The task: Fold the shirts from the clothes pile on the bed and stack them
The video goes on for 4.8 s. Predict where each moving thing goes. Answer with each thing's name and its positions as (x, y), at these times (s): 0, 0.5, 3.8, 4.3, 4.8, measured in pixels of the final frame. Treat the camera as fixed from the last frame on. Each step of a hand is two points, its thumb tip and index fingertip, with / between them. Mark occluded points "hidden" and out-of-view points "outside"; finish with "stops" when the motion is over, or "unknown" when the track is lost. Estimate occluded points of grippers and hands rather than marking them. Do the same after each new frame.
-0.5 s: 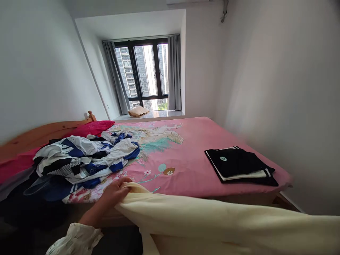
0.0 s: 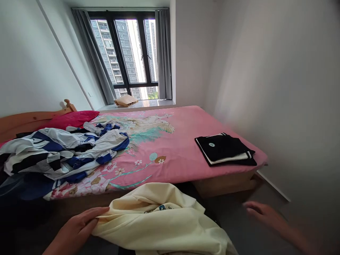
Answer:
cream sweatshirt: (165, 221) (150, 222) (127, 158) (171, 154) (171, 154)
left hand: (101, 217)/(109, 209) (86, 224)/(99, 220) unknown

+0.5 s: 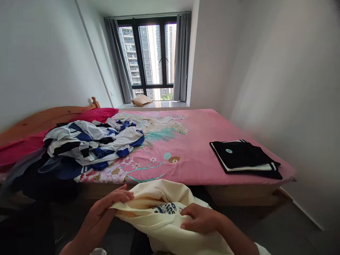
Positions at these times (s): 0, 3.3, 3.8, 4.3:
cream sweatshirt: (166, 216) (154, 152) (186, 155) (186, 155)

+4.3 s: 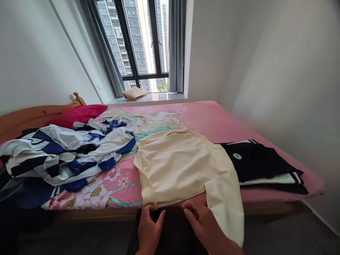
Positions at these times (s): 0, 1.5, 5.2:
cream sweatshirt: (183, 166) (179, 170) (192, 215)
left hand: (162, 210)/(154, 210) (149, 222)/(148, 221) (138, 203)/(136, 209)
right hand: (188, 209)/(184, 208) (223, 216)/(220, 204) unknown

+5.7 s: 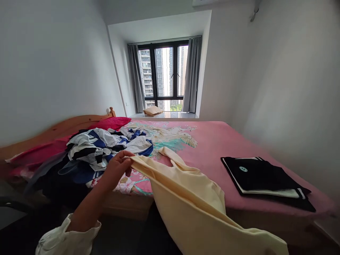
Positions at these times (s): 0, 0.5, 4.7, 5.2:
cream sweatshirt: (194, 205) (190, 209) (186, 177) (185, 171)
left hand: (135, 163)/(135, 161) (170, 240)/(171, 212) unknown

